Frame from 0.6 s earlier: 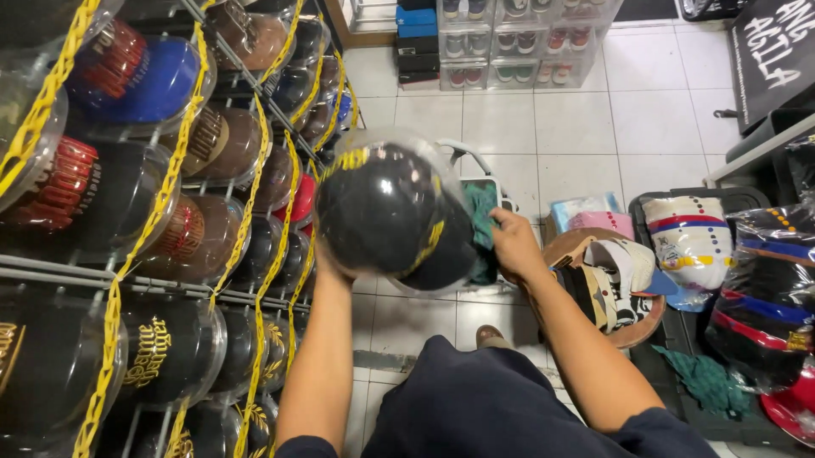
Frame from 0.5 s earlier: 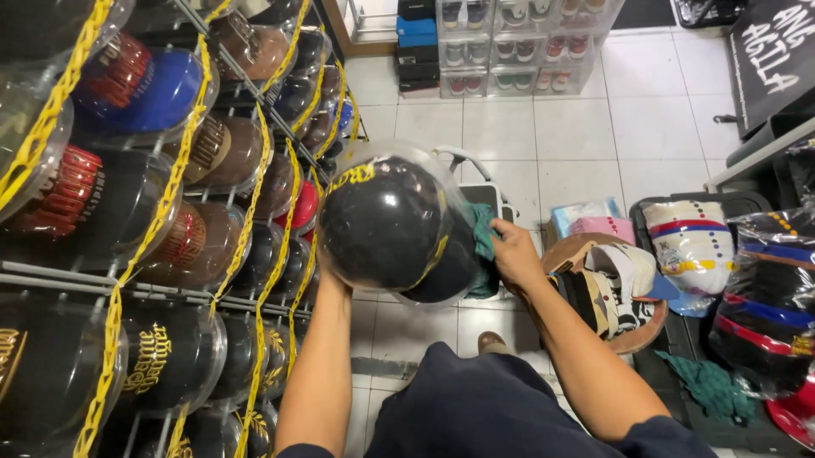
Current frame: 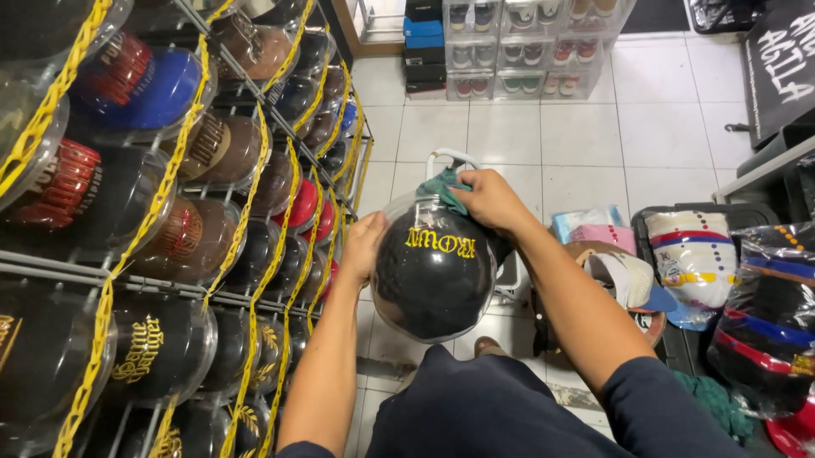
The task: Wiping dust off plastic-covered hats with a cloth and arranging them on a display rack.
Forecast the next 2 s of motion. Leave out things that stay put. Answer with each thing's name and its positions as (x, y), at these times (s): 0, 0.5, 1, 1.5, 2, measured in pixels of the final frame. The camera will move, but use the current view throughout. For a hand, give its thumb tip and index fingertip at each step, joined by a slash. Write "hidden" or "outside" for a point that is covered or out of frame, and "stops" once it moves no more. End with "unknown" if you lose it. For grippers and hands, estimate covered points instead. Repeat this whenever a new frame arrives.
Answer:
black cap with yellow lettering in clear plastic cover: (433, 265) (426, 217) (439, 214) (444, 221) (454, 204)
green cloth: (444, 191) (495, 178) (499, 181) (496, 167) (497, 154)
left hand: (383, 209)/(393, 226) (356, 194)/(373, 202) (368, 207)/(382, 206) (374, 216)/(381, 213) (421, 206)/(412, 197)
right hand: (448, 189)/(452, 195) (499, 188)/(489, 172) (499, 190)/(491, 185) (503, 184)/(496, 192) (496, 169)/(483, 167)

